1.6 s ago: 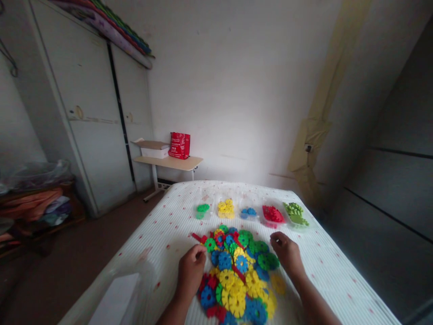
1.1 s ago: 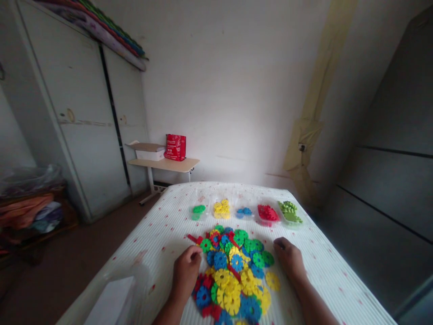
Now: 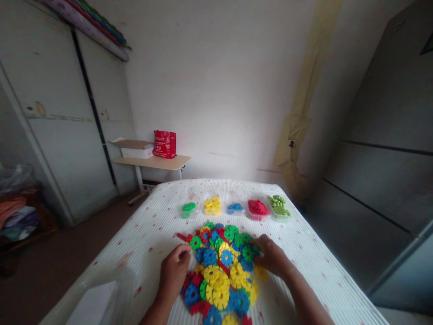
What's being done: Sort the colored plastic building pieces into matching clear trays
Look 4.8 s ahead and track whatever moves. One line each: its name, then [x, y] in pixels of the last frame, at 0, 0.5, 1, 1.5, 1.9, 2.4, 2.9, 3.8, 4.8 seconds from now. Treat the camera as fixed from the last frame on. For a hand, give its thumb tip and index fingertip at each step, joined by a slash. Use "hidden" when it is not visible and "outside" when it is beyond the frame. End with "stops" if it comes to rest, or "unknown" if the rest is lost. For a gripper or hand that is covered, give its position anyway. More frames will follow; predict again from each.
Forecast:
small blue snowflake disc: hidden hidden [254, 240] [254, 238] [257, 237] [245, 206] [238, 207] stops
left hand: [190, 252]/[192, 251] [190, 252]/[193, 250] [190, 252]/[193, 251] [190, 251]/[193, 250] [190, 251]/[192, 251] [189, 252]/[193, 251] [187, 251]/[191, 248] [190, 250]/[192, 236] [193, 248]/[194, 247]
right hand: [258, 259]/[250, 245] [261, 255]/[257, 250] [255, 244]/[251, 233] [252, 242]/[252, 237] [256, 237]/[254, 234] [244, 206]/[245, 202] [256, 226]/[253, 228] [271, 240]/[268, 241] [271, 241]/[267, 242]

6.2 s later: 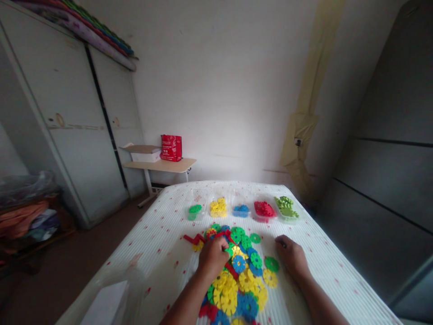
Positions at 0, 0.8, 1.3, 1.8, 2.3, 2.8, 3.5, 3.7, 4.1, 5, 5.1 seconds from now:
small green snowflake disc: [228, 248] [229, 250] [219, 243] [205, 220] [195, 202] stops
small red building piece: hidden hidden hidden hidden hidden hidden [227, 236] [227, 236] [226, 232] [261, 200] [259, 207]
left hand: [223, 254]/[228, 251] [225, 256]/[232, 255] [216, 245]/[218, 237] unknown
right hand: [279, 244]/[275, 244] [279, 245]/[275, 244] [279, 245]/[275, 245] [278, 244]/[275, 245] [278, 244]/[274, 246] [276, 246]/[272, 245] [272, 242]/[268, 243] [248, 234]/[243, 227] [229, 237]/[225, 232] [263, 202]/[262, 197] [262, 202]/[262, 195]

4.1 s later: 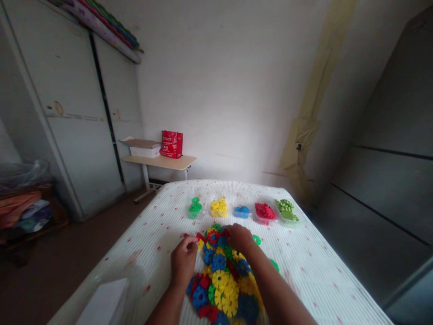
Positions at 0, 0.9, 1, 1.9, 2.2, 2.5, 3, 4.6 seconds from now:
small red building piece: [227, 233] [265, 202] [263, 209] [263, 209] [263, 209] [263, 209] hidden hidden
small red gear ring: [212, 237] [212, 237] [212, 237] [212, 237] [215, 231] [218, 230] [261, 193] [259, 205]
red plastic connector: hidden [218, 232] [218, 232] [218, 232] [218, 232] [218, 232] [218, 232] [200, 235]
right hand: [230, 237]/[226, 232] [265, 205]/[264, 199] [265, 205]/[264, 198] [221, 231]/[218, 230] [219, 231]/[218, 229] [221, 231]/[219, 230] [265, 193]/[267, 190] [208, 234]/[205, 231]

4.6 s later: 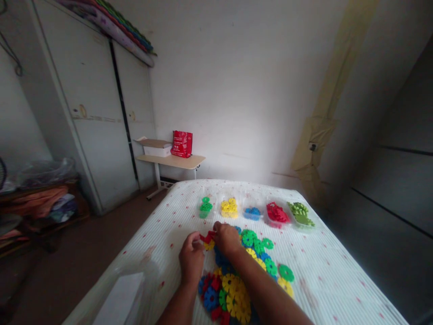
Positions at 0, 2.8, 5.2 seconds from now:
red plastic connector: [212, 235] [275, 208] [275, 208]
right hand: [219, 234]/[216, 231] [243, 297]/[232, 286] [259, 271]/[256, 272]

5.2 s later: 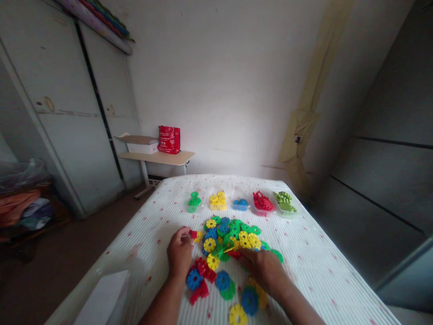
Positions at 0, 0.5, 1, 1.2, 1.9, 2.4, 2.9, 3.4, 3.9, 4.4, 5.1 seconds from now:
large red gear: [235, 254] [248, 243] [256, 243] [264, 220] [262, 197] stops
blue snowflake disc: hidden hidden hidden hidden hidden hidden [209, 244] [209, 244] [211, 248] [214, 251] [211, 236]
left hand: [189, 237]/[190, 229] [189, 235]/[190, 229] [187, 236]/[189, 229] [188, 236]/[190, 229] [187, 236]/[190, 229] [188, 235]/[189, 229] [188, 236]/[190, 230] [207, 240]/[211, 234] [205, 248]/[211, 245] [210, 251]/[214, 247] [206, 242]/[211, 237]
right hand: [243, 256]/[241, 258] [255, 238]/[259, 251] [261, 236]/[260, 241] [271, 216]/[268, 220] [270, 193]/[270, 197] [263, 185]/[265, 188] [274, 229]/[273, 230] [277, 233]/[276, 236] stops

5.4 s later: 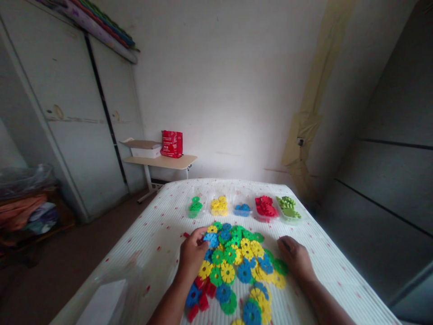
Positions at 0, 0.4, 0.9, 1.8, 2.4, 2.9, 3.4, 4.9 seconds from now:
blue snowflake disc: [210, 239] [237, 203] [243, 206] stops
large blue snowflake disc: [265, 264] [265, 264] [265, 264] [265, 264] [267, 263] [268, 263] [265, 260] [243, 202]
left hand: [207, 242]/[210, 232] [235, 202]/[232, 198] [208, 221]/[208, 219] [188, 239]/[189, 236] [189, 238]/[189, 237] [189, 239]/[190, 236] [189, 239]/[190, 237] [257, 247]/[256, 244]
right hand: [278, 241]/[279, 248] [279, 241]/[278, 247] [278, 241]/[277, 248] [266, 254]/[262, 250] [273, 270]/[264, 265] [272, 272]/[264, 265] [266, 266]/[264, 259] [282, 237]/[279, 235]

